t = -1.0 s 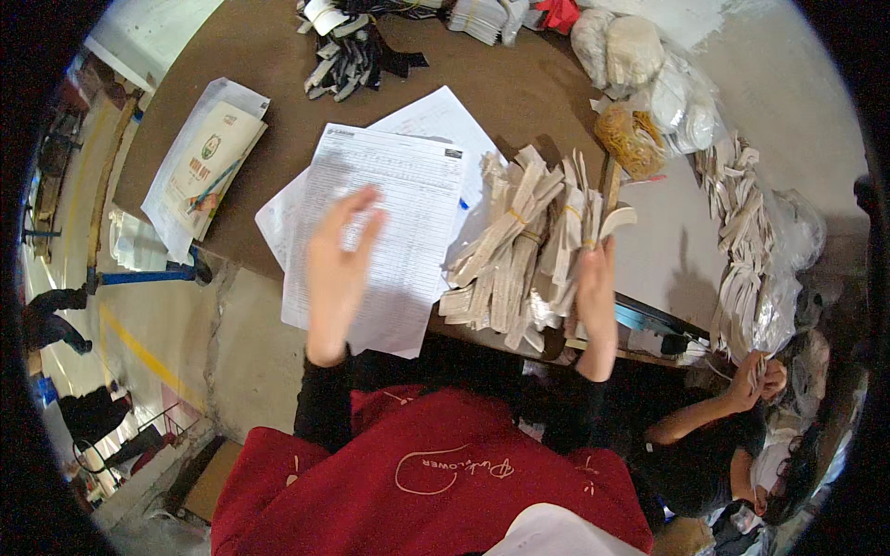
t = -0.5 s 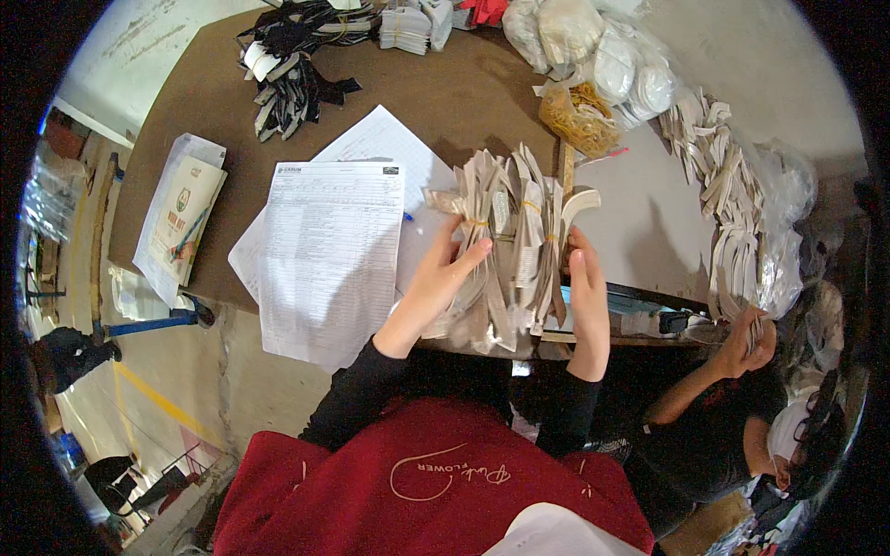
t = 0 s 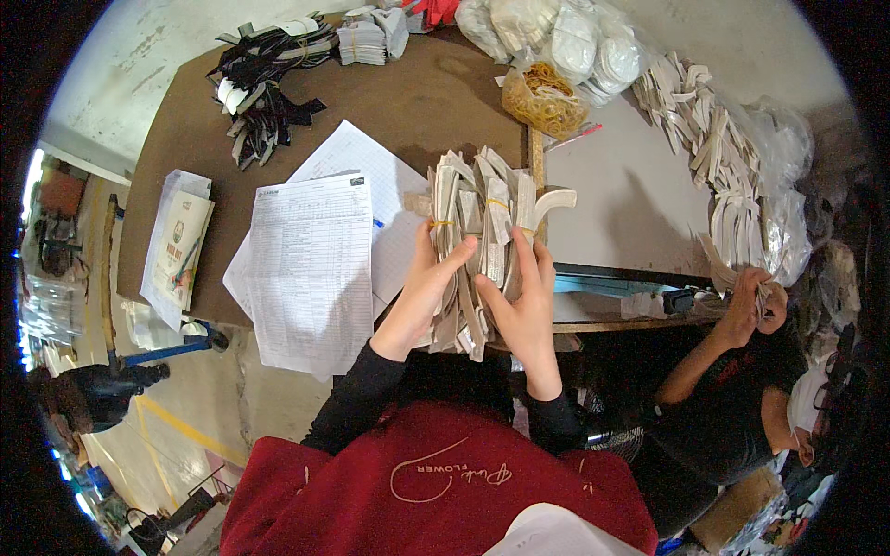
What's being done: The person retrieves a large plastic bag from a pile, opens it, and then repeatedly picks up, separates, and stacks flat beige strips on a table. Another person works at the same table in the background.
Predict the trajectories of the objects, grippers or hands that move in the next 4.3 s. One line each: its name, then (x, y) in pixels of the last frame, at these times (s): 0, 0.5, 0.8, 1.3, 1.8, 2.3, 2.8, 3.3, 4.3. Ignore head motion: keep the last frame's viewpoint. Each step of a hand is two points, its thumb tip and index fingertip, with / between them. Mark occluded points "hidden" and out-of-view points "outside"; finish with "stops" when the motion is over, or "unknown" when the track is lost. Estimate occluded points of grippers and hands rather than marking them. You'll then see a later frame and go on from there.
bundle of beige strips: (484, 247) (564, 197) (594, 185) (586, 212) stops
printed paper sheet: (313, 271) (313, 271) (313, 271) (313, 271) (333, 291) (261, 319) (267, 350) (393, 211) hidden
notebook with pink cover: (355, 158) (355, 158) (355, 158) (355, 158) (355, 158) (355, 158) (355, 158) (343, 261) (352, 281)
blue pen: (377, 222) (377, 222) (377, 222) (377, 222) (381, 227) (436, 182) (335, 335) (441, 192) (382, 258)
left hand: (471, 241)/(448, 217) (582, 233)/(520, 176) (634, 239)/(612, 172) (289, 304)/(275, 288) (288, 352)/(270, 338) (220, 381)/(218, 377) (247, 411)/(236, 412) (292, 363)/(298, 351) (299, 314)/(286, 298)
right hand: (479, 282)/(517, 230) (582, 250)/(620, 209) (612, 221)/(635, 194) (556, 237)/(563, 210) (390, 228)/(386, 208) (449, 157)/(440, 160) (326, 351)/(302, 333) (414, 198)/(424, 183) (369, 265)/(368, 254)

